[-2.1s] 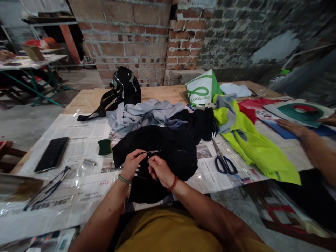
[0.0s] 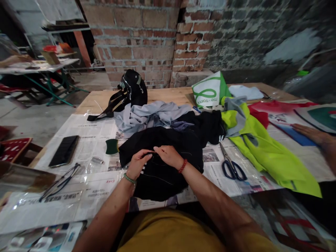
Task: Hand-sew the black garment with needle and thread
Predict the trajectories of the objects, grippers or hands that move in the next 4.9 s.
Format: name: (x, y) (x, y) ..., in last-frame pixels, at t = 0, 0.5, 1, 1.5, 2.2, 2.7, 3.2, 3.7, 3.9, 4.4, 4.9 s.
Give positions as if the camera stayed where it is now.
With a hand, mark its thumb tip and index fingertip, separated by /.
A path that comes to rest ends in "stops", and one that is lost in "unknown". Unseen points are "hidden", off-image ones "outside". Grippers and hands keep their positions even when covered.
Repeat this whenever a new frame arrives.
sewing needle with thread: (154, 149) (153, 150) (152, 146) (154, 144) (159, 128) (166, 113) (168, 114) (160, 129) (158, 138) (152, 147) (151, 149)
left hand: (152, 155)/(153, 152) (152, 154)/(150, 154) (150, 152)/(147, 156) (150, 152)/(148, 155) (149, 151)/(145, 155) (149, 152)/(145, 155) (149, 152)/(146, 154) stops
right hand: (155, 148)/(157, 157) (154, 149)/(154, 150) (152, 142)/(154, 144) (154, 139)/(157, 141) (160, 120)/(162, 121) (167, 109)/(168, 110) (170, 111)/(170, 110) (163, 128)/(164, 126) (159, 138)/(158, 137) (156, 147)/(151, 147) (154, 150)/(150, 151)

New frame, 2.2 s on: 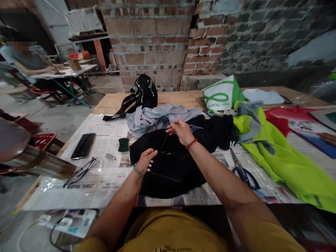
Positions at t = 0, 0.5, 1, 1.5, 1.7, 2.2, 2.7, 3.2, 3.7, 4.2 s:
sewing needle with thread: (169, 130) (175, 116) (177, 116) (169, 130) (166, 139) (161, 147) (159, 149) stops
right hand: (170, 123)/(171, 124) (177, 112)/(178, 113) (180, 114)/(180, 113) (172, 130)/(173, 128) (167, 139)/(166, 138) (164, 148)/(160, 148) (163, 150)/(158, 151) stops

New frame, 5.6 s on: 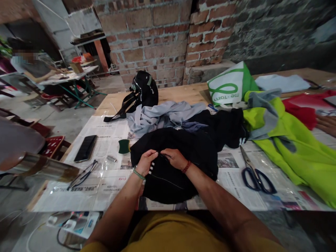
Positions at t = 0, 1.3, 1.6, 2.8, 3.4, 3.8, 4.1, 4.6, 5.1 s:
right hand: (164, 155)/(159, 156) (162, 156)/(159, 156) (162, 156)/(157, 155) (165, 151)/(161, 148) (159, 158)/(156, 154) (161, 151)/(160, 153) (159, 149)/(160, 152) (159, 149)/(160, 153) (162, 135)/(164, 138)

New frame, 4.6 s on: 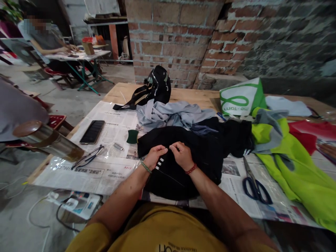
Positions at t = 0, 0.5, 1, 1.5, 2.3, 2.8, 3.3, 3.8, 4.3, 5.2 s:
black garment with white stripes: (178, 164) (179, 163) (179, 162) (180, 163) (181, 165) (183, 164) (186, 165) (185, 167) (192, 167) (184, 174)
sewing needle with thread: (169, 147) (174, 142) (187, 123) (183, 140) (196, 143) (219, 174) (218, 183) (215, 182) (231, 160) (193, 153)
left hand: (169, 150)/(166, 151) (169, 150)/(167, 151) (169, 150)/(166, 151) (167, 150)/(167, 146) (176, 161)/(178, 160) (178, 168)/(184, 171) (180, 184)/(179, 188) (160, 134)/(158, 131) (171, 115)/(174, 115) (175, 194)/(179, 191)
right hand: (172, 144)/(172, 149) (178, 132)/(179, 135) (188, 119)/(186, 119) (188, 135)/(185, 137) (202, 140)/(199, 141) (227, 170)/(223, 169) (215, 183)/(218, 191) (217, 183)/(215, 189) (240, 157)/(234, 156) (196, 154)/(191, 156)

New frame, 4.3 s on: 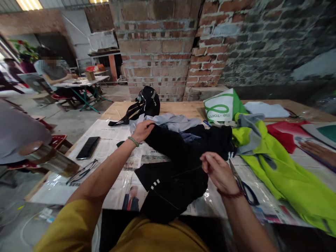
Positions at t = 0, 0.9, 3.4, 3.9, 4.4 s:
black garment with white stripes: (174, 172) (169, 180) (172, 172) (172, 173) (173, 170)
sewing needle with thread: (202, 161) (176, 159) (246, 216) (243, 206) (240, 197)
left hand: (152, 127)/(155, 127) (161, 200)/(165, 198) (176, 180)/(179, 179) (165, 173)/(168, 172) (177, 215)/(175, 208)
right hand: (207, 157)/(204, 158) (178, 160)/(175, 162) (261, 227)/(261, 239) unknown

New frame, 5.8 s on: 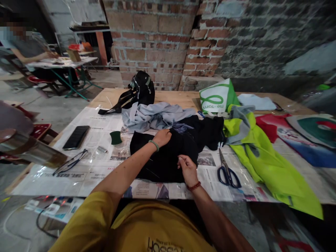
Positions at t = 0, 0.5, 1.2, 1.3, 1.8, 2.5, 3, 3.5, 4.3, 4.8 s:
sewing needle with thread: (178, 158) (190, 146) hidden hidden hidden hidden hidden hidden hidden hidden
green and yellow sponge: (116, 137) (116, 137) (116, 137) (116, 137) (111, 135) (103, 133) (97, 134) stops
left hand: (170, 133)/(171, 137) (184, 164)/(184, 162) (163, 155)/(164, 154) (150, 153)/(152, 152) (125, 133)/(118, 133) (104, 137)/(101, 130) (96, 134)/(89, 128) (104, 149)/(105, 151) (162, 158)/(164, 152) (144, 135)/(150, 133)
right hand: (179, 158)/(177, 157) (193, 146)/(190, 145) (180, 147)/(178, 146) (185, 146)/(182, 144) (183, 149)/(182, 148) (182, 150)/(181, 149) (182, 150)/(181, 148) (182, 150)/(181, 149) (186, 150)/(184, 148) (196, 130)/(192, 130)

